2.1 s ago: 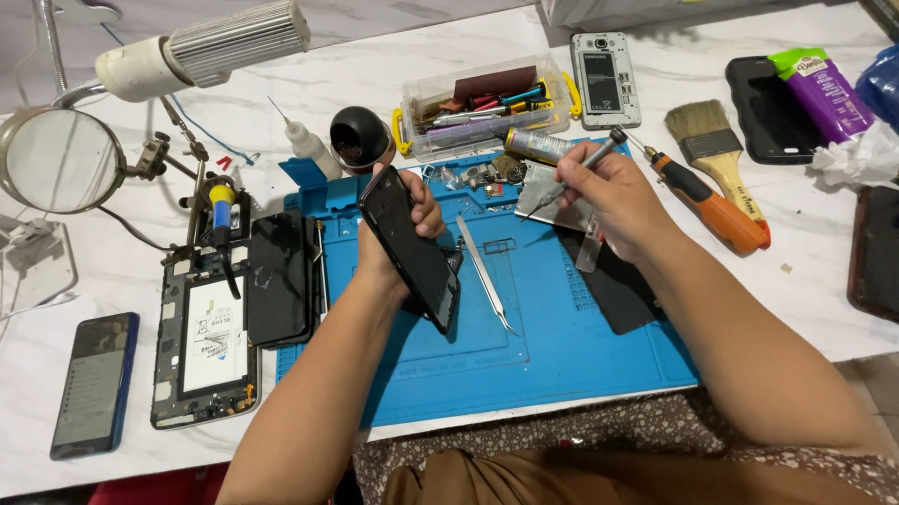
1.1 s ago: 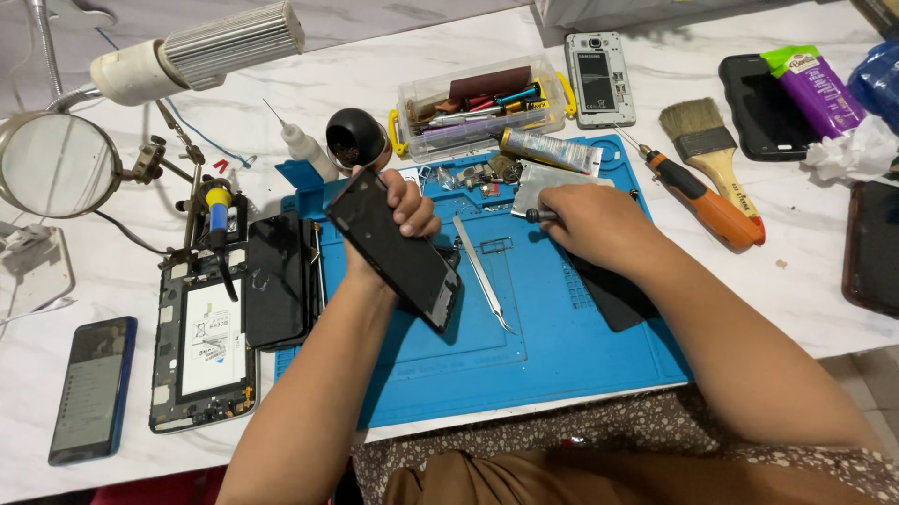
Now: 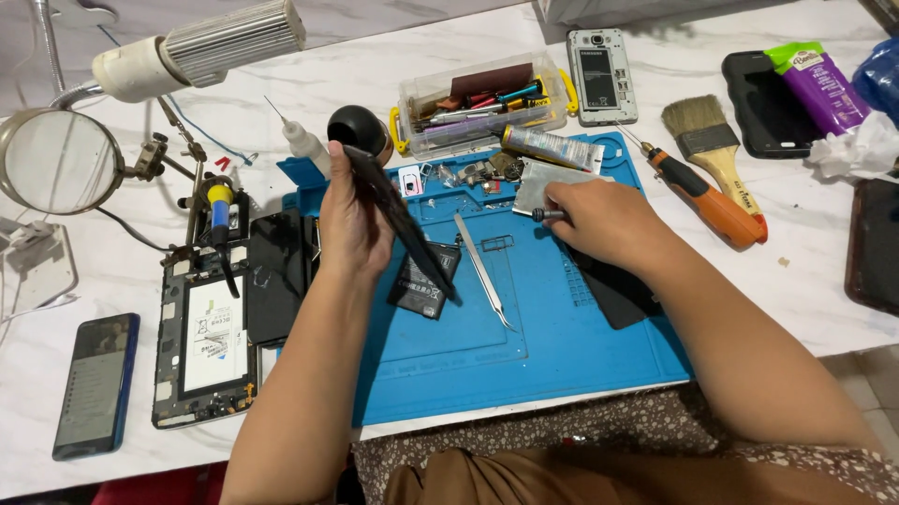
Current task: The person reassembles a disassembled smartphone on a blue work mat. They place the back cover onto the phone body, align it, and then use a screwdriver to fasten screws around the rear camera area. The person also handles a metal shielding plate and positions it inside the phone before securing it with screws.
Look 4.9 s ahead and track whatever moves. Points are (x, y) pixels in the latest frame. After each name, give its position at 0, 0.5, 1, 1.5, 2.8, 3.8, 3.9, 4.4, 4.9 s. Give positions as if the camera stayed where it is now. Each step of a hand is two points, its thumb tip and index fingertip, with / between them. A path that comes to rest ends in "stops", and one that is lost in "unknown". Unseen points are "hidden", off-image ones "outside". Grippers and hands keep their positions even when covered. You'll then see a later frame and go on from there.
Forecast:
black smartphone body: (398, 222) (372, 227) (397, 223) (387, 203) (405, 220) (391, 218) (408, 224) (421, 210) (421, 221)
silver precision screwdriver: (549, 215) (570, 212) (590, 193) (599, 171) (596, 151) (596, 172) (586, 160) (573, 172) (561, 183)
metal shielding plate: (551, 188) (547, 193) (552, 193) (555, 192) (542, 164) (470, 236) (470, 236) (479, 222) (488, 207)
left hand: (327, 142)/(363, 169) (316, 151)/(362, 161) (413, 230)/(352, 132) (376, 188)/(368, 122) (359, 170)/(419, 148) (366, 177)/(379, 167) (381, 185)/(396, 175) (381, 179)/(432, 159) (358, 182)/(400, 149)
right hand: (559, 224)/(550, 198) (561, 232)/(569, 174) (582, 231)/(584, 170) (586, 197)/(611, 174) (586, 161)/(605, 165) (582, 143)/(570, 170) (583, 147)/(573, 174) (486, 255)/(503, 243) (467, 272)/(480, 244)

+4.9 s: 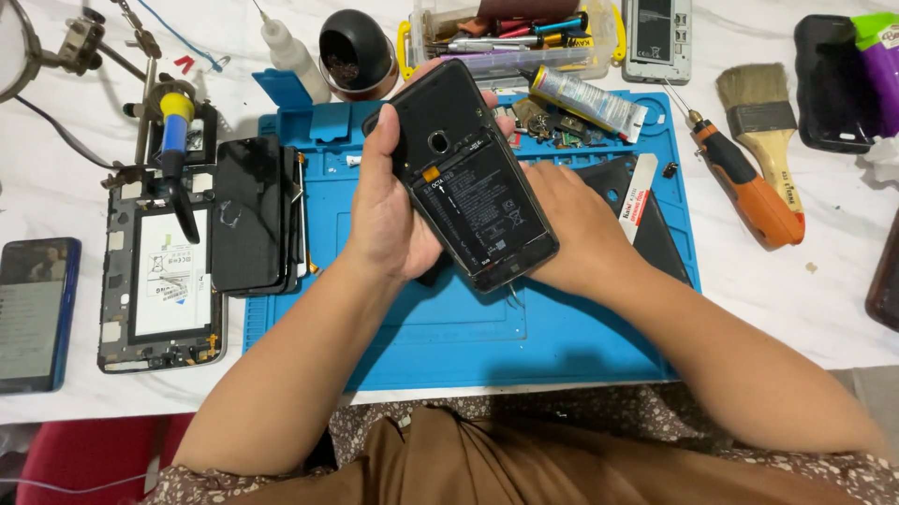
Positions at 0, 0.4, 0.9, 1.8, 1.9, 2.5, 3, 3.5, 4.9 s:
black smartphone body: (462, 174) (453, 165) (460, 168) (470, 175) (473, 176) (482, 179) (485, 184) (478, 186) (452, 142)
silver precision screwdriver: (630, 146) (614, 154) (648, 214) (549, 331) (551, 335) (554, 346) (545, 353) (544, 307) (566, 176)
metal shielding plate: (539, 165) (550, 152) (558, 164) (503, 209) (503, 211) (510, 216) (507, 223) (498, 217) (479, 174)
left hand: (390, 112)/(446, 72) (343, 102)/(464, 78) (361, 111)/(468, 94) (357, 115)/(462, 86) (360, 114)/(462, 87) (372, 123)/(439, 70) (374, 107)/(500, 104) (469, 202)/(495, 99) (448, 121)/(501, 105)
right hand: (496, 237)/(513, 205) (580, 157)/(601, 134) (588, 178)/(612, 187) (505, 258)/(505, 271) (505, 262)/(508, 275) (506, 271)/(509, 284) (497, 284)/(506, 296) (504, 302)/(484, 252) (532, 190)/(535, 167)

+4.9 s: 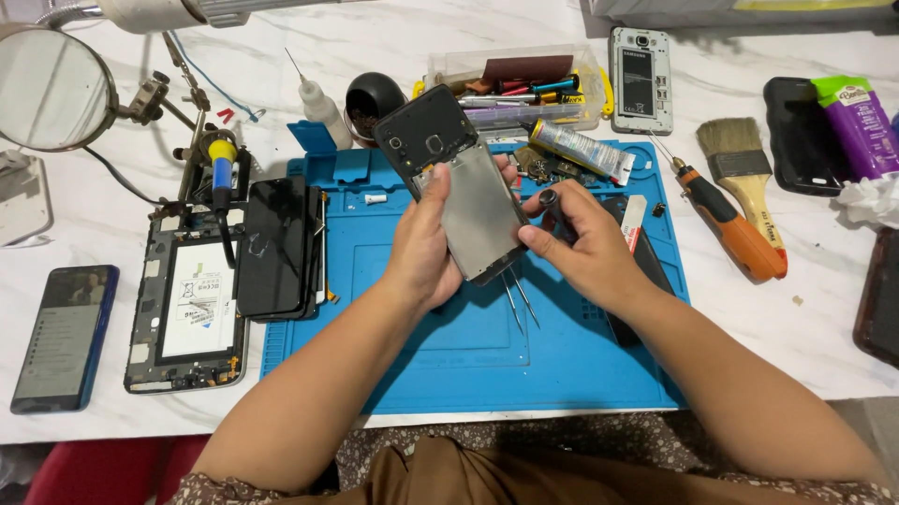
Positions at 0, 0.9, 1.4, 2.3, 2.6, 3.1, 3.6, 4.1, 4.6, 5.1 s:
black smartphone body: (452, 184) (444, 168) (457, 193) (523, 252) (521, 247) (502, 221) (505, 223) (508, 228) stops
silver precision screwdriver: (553, 213) (558, 225) (650, 184) (579, 272) (608, 241) (578, 281) (552, 294) (565, 283) (564, 285) (577, 289)
metal shielding plate: (475, 210) (483, 223) (556, 226) (520, 300) (517, 290) (505, 257) (507, 248) (510, 252) (509, 251) (512, 263)
left hand: (449, 166)/(495, 153) (417, 180)/(494, 163) (407, 175)/(505, 167) (511, 274)/(532, 243) (516, 307)/(551, 265) (517, 260)/(518, 223) (510, 253)/(514, 225) (510, 259)/(519, 228) (527, 220)/(539, 217) (524, 238)/(533, 214)
right hand: (524, 225)/(527, 206) (516, 264)/(534, 241) (608, 187)/(621, 174) (513, 261)/(538, 235) (548, 222)/(576, 204) (510, 303)/(532, 238) (503, 293)/(512, 252) (510, 274)/(530, 219) (515, 266)/(530, 217) (518, 265)/(530, 216)

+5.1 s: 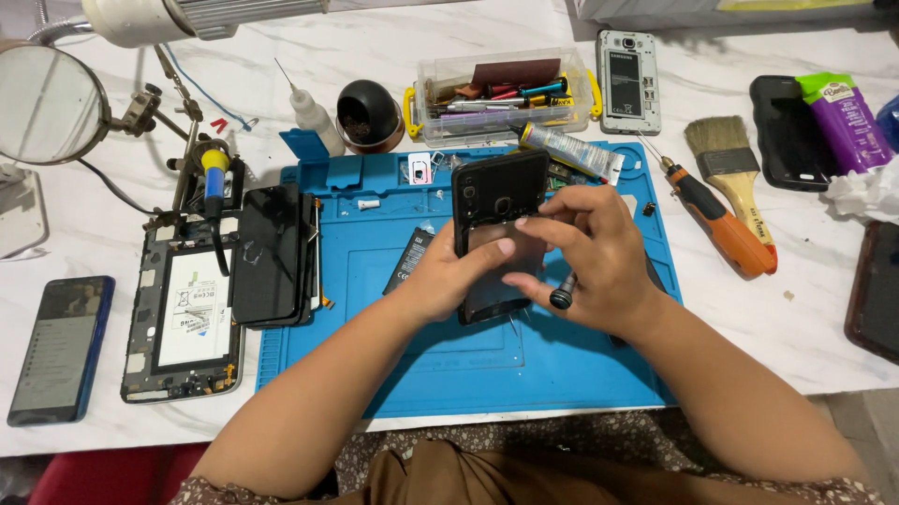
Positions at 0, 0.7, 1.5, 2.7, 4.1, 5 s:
silver precision screwdriver: (566, 290) (617, 227) (613, 223) (592, 218) stops
left hand: (514, 241)/(522, 218) (508, 243)/(511, 213) (512, 245)/(525, 237) (506, 235)/(524, 244) (505, 231)/(520, 235) (490, 216)/(507, 223)
right hand: (507, 268)/(518, 220) (549, 218)/(560, 209) (541, 221)/(556, 206) (539, 215)/(554, 217) (535, 218)/(556, 203) (534, 221)/(545, 200)

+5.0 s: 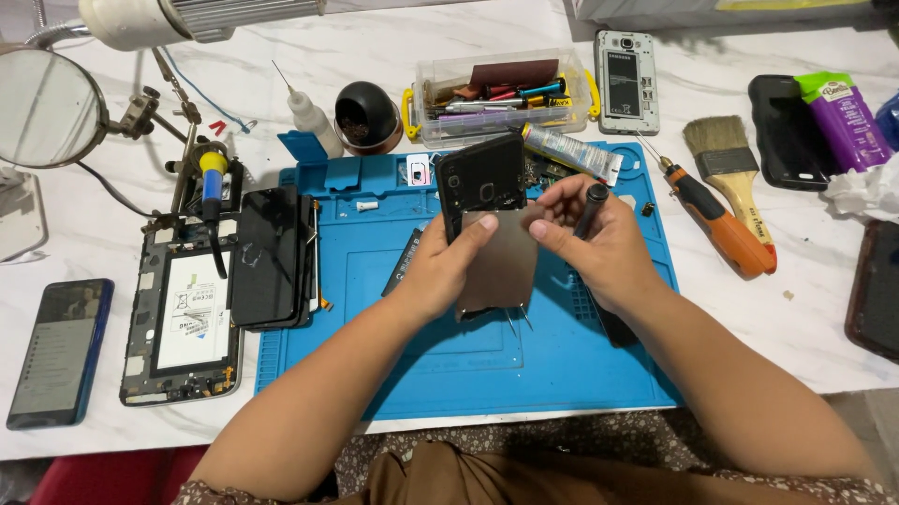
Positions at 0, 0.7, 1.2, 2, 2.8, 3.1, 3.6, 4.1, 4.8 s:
black smartphone body: (486, 224) (472, 219) (471, 214) (458, 203) (458, 206) (463, 206) (470, 211) (471, 213) (481, 220)
silver precision screwdriver: (587, 215) (618, 186) (579, 208) (567, 221) (550, 213) (546, 216) (548, 221) (548, 228) (565, 221)
metal shielding plate: (500, 260) (523, 190) (510, 223) (491, 222) (486, 229) (485, 231) (483, 234) (482, 238) (489, 248)
left hand: (486, 217)/(504, 224) (450, 195)/(496, 191) (496, 227)/(493, 220) (480, 220)/(473, 203) (494, 216)/(492, 171) (499, 217)/(500, 174) (509, 211)/(512, 183) (497, 207)/(515, 190) (491, 209)/(518, 212)
right hand: (530, 222)/(541, 201) (570, 190)/(603, 150) (545, 208)/(549, 194) (530, 233)/(542, 216) (532, 222)/(537, 225) (530, 224)/(536, 226) (524, 225)/(533, 234) (510, 235)/(533, 241) (528, 225)/(544, 221)

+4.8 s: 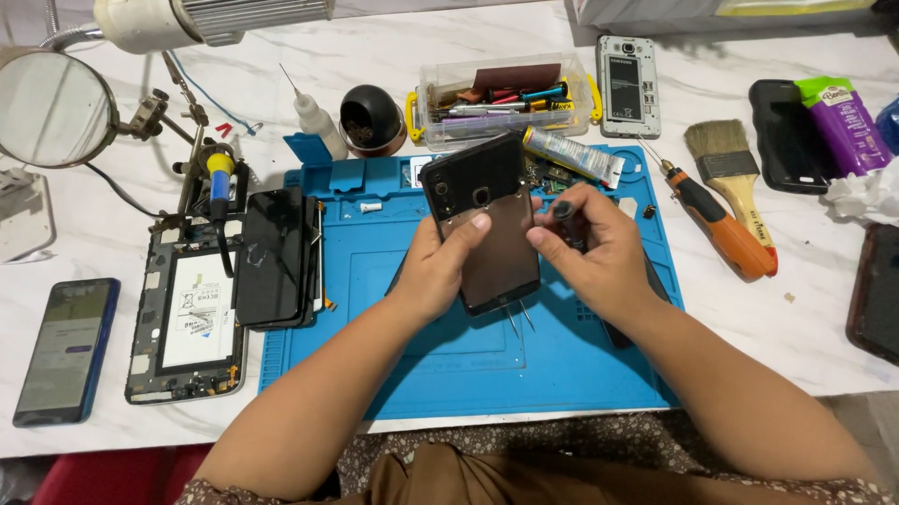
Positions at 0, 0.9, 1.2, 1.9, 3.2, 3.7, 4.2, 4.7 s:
black smartphone body: (485, 222) (507, 250) (509, 252) (511, 250) (490, 228) (490, 227) (490, 229) (503, 242)
silver precision screwdriver: (567, 223) (581, 211) (584, 212) (614, 178) (605, 178) (604, 179) (604, 179) (611, 170)
metal shielding plate: (492, 250) (504, 275) (507, 277) (509, 272) (492, 249) (492, 249) (492, 251) (504, 256)
left hand: (494, 211)/(521, 215) (509, 237)/(515, 214) (518, 247)/(528, 219) (527, 255)/(525, 244) (507, 225)/(503, 217) (509, 224)/(503, 215) (509, 225)/(502, 216) (511, 228)/(482, 145)
right hand: (531, 227)/(547, 223) (543, 237)/(543, 221) (550, 224)/(541, 220) (588, 181)/(575, 192) (594, 208)/(604, 130) (597, 208)/(604, 136) (598, 208)/(604, 135) (595, 194)/(633, 116)

